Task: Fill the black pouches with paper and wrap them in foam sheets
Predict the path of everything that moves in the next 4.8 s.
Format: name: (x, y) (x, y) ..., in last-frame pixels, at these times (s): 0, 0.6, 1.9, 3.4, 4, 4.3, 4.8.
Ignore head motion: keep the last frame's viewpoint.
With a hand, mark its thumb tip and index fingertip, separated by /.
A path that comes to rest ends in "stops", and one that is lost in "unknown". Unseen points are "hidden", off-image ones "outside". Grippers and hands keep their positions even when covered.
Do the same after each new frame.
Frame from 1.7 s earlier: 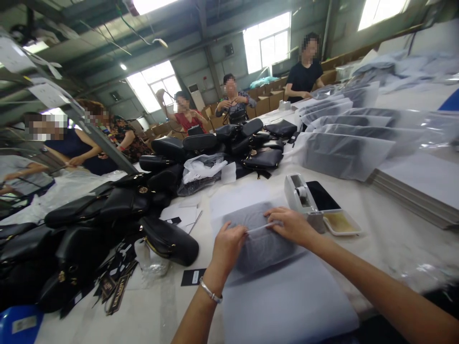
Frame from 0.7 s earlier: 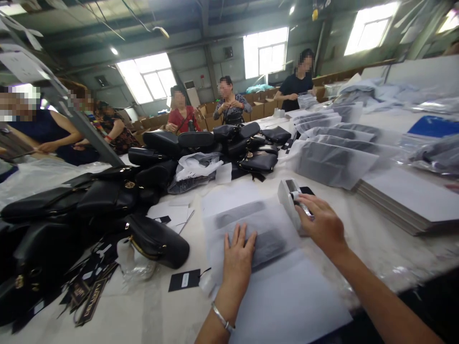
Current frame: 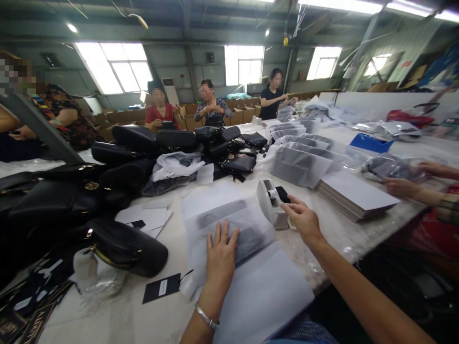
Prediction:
left hand: (232, 243)/(238, 229) (232, 243)/(238, 230) (230, 244)/(238, 229) (232, 242)/(238, 229) (222, 239)/(230, 222) (212, 235)/(223, 216) (210, 226)/(206, 209)
right hand: (282, 205)/(282, 205) (286, 222)/(285, 226) (262, 190)/(263, 189) (291, 222)/(289, 227) (288, 232)/(289, 239) (270, 231)/(267, 234) (218, 226)/(223, 225)

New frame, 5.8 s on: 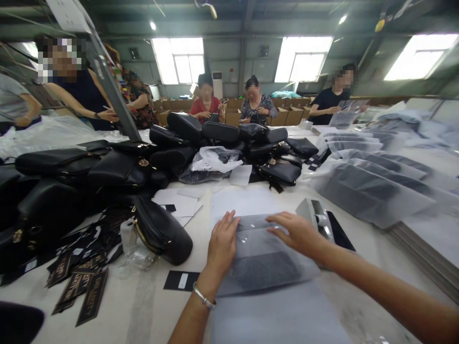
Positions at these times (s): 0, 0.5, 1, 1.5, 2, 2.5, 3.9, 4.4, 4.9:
foam-wrapped black pouch: (260, 253) (243, 243) (236, 205) (344, 199) (344, 205) stops
grey tape dispenser: (316, 223) (316, 223) (316, 223) (316, 223) (316, 223) (320, 231) (321, 242) stops
small tray with yellow sponge: (355, 267) (355, 267) (355, 267) (355, 267) (355, 267) (355, 267) (369, 297) hidden hidden
black smartphone: (340, 232) (340, 232) (340, 232) (340, 232) (340, 232) (333, 230) (344, 246) stops
left hand: (235, 232)/(243, 217) (242, 231)/(240, 213) (232, 219)/(221, 204) (259, 226)/(251, 207) (289, 249)/(281, 236) (329, 246)/(309, 234) (312, 264)/(299, 247) (236, 294)/(236, 273) unknown
right hand: (270, 230)/(266, 222) (278, 268)/(263, 240) unknown

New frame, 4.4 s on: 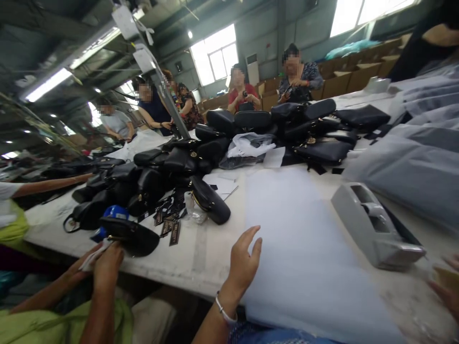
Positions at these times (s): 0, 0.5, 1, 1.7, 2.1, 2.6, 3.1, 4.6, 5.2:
black leather pouch with tag: (211, 200) (208, 202) (229, 198) (288, 208) (288, 203) (284, 217) (285, 218) (284, 234) (288, 236)

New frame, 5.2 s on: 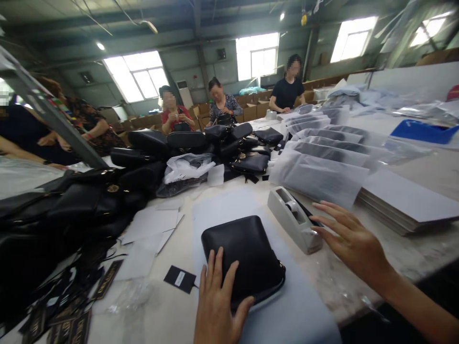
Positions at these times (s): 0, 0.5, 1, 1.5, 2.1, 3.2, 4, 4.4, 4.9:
white foam sheet: (251, 277) (251, 277) (251, 277) (238, 244) (234, 244) (249, 281) (249, 289) stops
left hand: (241, 292)/(236, 260) (252, 286)/(242, 256) (134, 222)/(151, 210) (232, 270)/(243, 255) (214, 230)/(219, 209) (242, 301)/(242, 271) (239, 317)/(241, 273) (235, 304)/(240, 270) (240, 308)/(238, 269)
right hand: (318, 228)/(312, 219) (229, 203)/(227, 194) (229, 200)/(229, 193) (230, 195)/(229, 195) (251, 214)/(237, 211) (303, 332)/(287, 314) outside outside/(191, 327) outside/(287, 343)

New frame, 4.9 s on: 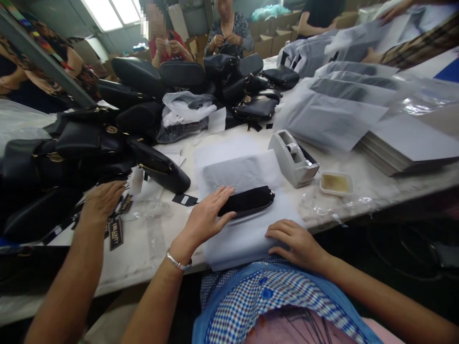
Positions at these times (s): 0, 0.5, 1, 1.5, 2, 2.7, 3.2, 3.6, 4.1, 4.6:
white foam sheet: (242, 205) (243, 207) (241, 185) (241, 189) (241, 189) (239, 189) stops
left hand: (235, 214)/(235, 190) (235, 213)/(236, 191) (238, 231)/(239, 192) (225, 196)/(232, 194) (225, 186)/(225, 184) (237, 191)/(245, 181) (239, 194)/(248, 184) stops
right hand: (272, 248)/(268, 236) (271, 239)/(269, 241) (255, 192)/(257, 197) (260, 194)/(251, 188) (260, 179)/(257, 179) (255, 175)/(254, 166) (315, 155)/(315, 154) (311, 154)/(309, 157) (325, 160)/(322, 162) (320, 173)/(315, 178)

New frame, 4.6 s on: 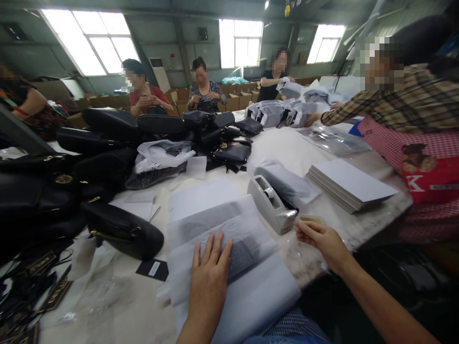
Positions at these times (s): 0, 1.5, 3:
left hand: (224, 256)/(231, 240) (222, 255)/(231, 239) (206, 251)/(218, 231)
right hand: (298, 223)/(294, 225) (238, 200)/(244, 197) (281, 236)/(278, 236)

